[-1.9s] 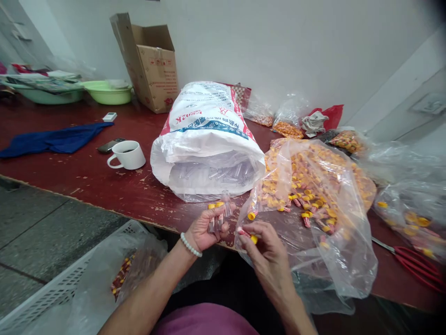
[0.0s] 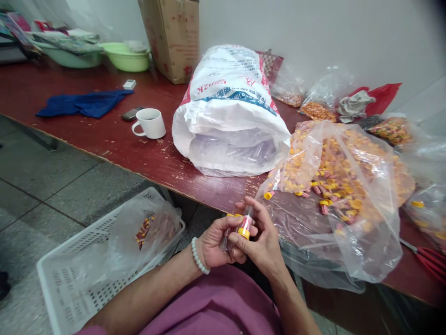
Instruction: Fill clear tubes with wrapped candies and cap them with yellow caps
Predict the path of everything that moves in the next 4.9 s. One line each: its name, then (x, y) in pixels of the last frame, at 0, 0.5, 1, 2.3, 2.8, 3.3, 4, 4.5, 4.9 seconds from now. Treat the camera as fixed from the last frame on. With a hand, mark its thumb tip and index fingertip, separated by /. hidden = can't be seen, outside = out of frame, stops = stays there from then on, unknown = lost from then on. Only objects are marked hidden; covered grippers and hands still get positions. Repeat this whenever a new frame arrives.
bunch of clear tubes with yellow caps: (231, 228) (208, 216) (142, 227) hidden hidden hidden hidden hidden hidden
wrapped candy with yellow cap: (245, 226) (215, 219) hidden hidden hidden hidden hidden hidden hidden
bunch of clear tubes with yellow caps: hidden hidden hidden (233, 169) (255, 222) (253, 218) (236, 150) (233, 155) (224, 151)
wrapped candy with yellow cap: hidden hidden hidden hidden hidden hidden (283, 191) (291, 201) (278, 205)
left hand: (243, 221)/(252, 227) (210, 210)/(216, 209) (134, 221)/(133, 223) (243, 174)/(236, 168) (259, 221)/(260, 219) (256, 215)/(259, 215) (233, 152)/(235, 155) (229, 156)/(232, 158) (223, 153)/(227, 153)
right hand: (231, 234)/(246, 200) (233, 242)/(251, 194) (278, 208)/(285, 198) (286, 199)/(286, 195) (268, 215)/(263, 203) (240, 226)/(253, 215) (277, 190)/(279, 193) (295, 199)/(290, 204) (283, 204)/(281, 206)

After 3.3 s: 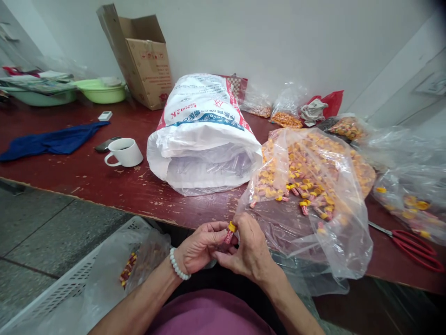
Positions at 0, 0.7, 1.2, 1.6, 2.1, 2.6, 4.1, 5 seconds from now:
bunch of clear tubes with yellow caps: (229, 235) (213, 167) (211, 172) (202, 169) (210, 180) (216, 219) (207, 167) (206, 180)
wrapped candy with yellow cap: hidden (260, 200) (263, 210) (249, 218) (254, 210) (232, 221) hidden hidden
left hand: (231, 233)/(235, 232) (210, 169)/(212, 172) (207, 174)/(211, 174) (201, 171)/(206, 170) (213, 185)/(214, 183) (232, 232)/(234, 230) (214, 172)/(214, 171) (202, 182)/(207, 180)
right hand: (219, 246)/(229, 233) (254, 200)/(258, 203) (266, 209)/(265, 213) (252, 217)/(253, 218) (254, 208)/(255, 209) (235, 229)/(236, 222) (295, 209)/(298, 201) (275, 205)/(274, 204)

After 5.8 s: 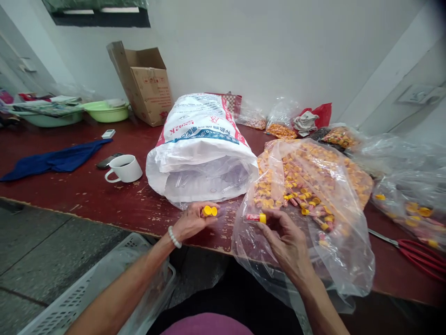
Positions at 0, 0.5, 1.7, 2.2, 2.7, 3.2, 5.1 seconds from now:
bunch of clear tubes with yellow caps: (209, 212) (213, 233) (208, 257) (196, 263) (196, 261) (196, 266) hidden
wrapped candy with yellow cap: (256, 218) (229, 230) (220, 250) (207, 255) hidden hidden hidden
left hand: (217, 218)/(219, 209) (227, 247)/(229, 237) (213, 260)/(222, 254) (206, 263)/(213, 253) (212, 267)/(213, 257) (214, 281)/(214, 267) (138, 259)/(142, 253)
right hand: (260, 223)/(262, 212) (228, 254)/(237, 224) (204, 279)/(212, 237) (198, 280)/(209, 244) (191, 289)/(196, 241) (192, 293)/(191, 263) (231, 267)/(227, 248)

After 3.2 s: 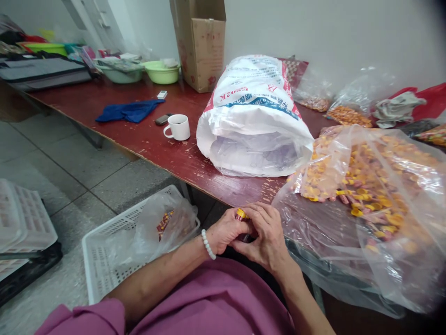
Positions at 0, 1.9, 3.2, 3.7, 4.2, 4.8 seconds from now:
left hand: (256, 234)/(257, 223) (183, 201)/(185, 198) (263, 156)/(260, 157) (266, 165)/(259, 165) (257, 175)/(259, 172) (277, 210)/(278, 199)
right hand: (234, 236)/(238, 213) (276, 228)/(275, 212) (326, 213)/(324, 206) (308, 200)/(310, 194) (316, 212)/(317, 205) (319, 203)/(320, 196)

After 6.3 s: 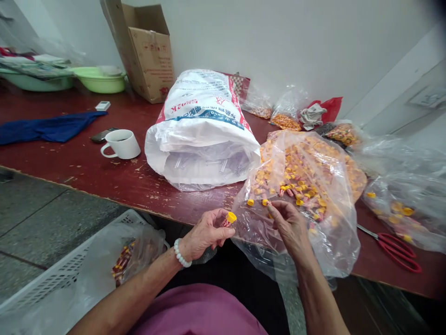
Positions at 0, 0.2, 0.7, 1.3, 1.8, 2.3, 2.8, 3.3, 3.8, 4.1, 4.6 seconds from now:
bunch of clear tubes with yellow caps: (229, 221) (236, 229) (233, 231) (231, 232) (208, 177) (225, 167) (206, 177) (214, 215) (219, 231) (208, 234) (204, 236)
wrapped candy with yellow cap: hidden hidden hidden hidden hidden (270, 203) (257, 204) (233, 220) (233, 242) (221, 244) (215, 243)
left hand: (236, 232)/(234, 224) (243, 242)/(244, 234) (248, 246)/(244, 236) (246, 238)/(248, 236) (219, 185)/(220, 182) (223, 164)/(224, 167) (223, 184)/(220, 172) (229, 212)/(232, 211) (235, 234)/(237, 236) (223, 235)/(227, 234) (215, 235)/(223, 239)
right hand: (268, 205)/(267, 206) (246, 219)/(243, 219) (248, 241)/(233, 226) (223, 251)/(233, 216) (269, 210)/(272, 199) (266, 203)/(267, 203) (264, 208)/(262, 203) (229, 230)/(242, 208) (221, 249)/(229, 218) (207, 254)/(222, 213) (203, 255)/(215, 215)

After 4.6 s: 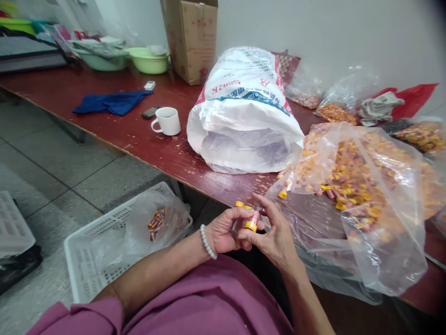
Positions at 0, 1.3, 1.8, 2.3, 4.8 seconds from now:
bunch of clear tubes with yellow caps: (242, 213) (244, 223) (230, 216) (152, 208) hidden
wrapped candy with yellow cap: (252, 221) (256, 219) (241, 213) hidden hidden
left hand: (254, 215)/(260, 220) (248, 229)/(256, 214) (242, 225)/(240, 224) (163, 204)/(161, 205) unknown
right hand: (241, 229)/(255, 196) (265, 210)/(236, 216) (229, 236)/(242, 204) (275, 213)/(289, 194) unknown

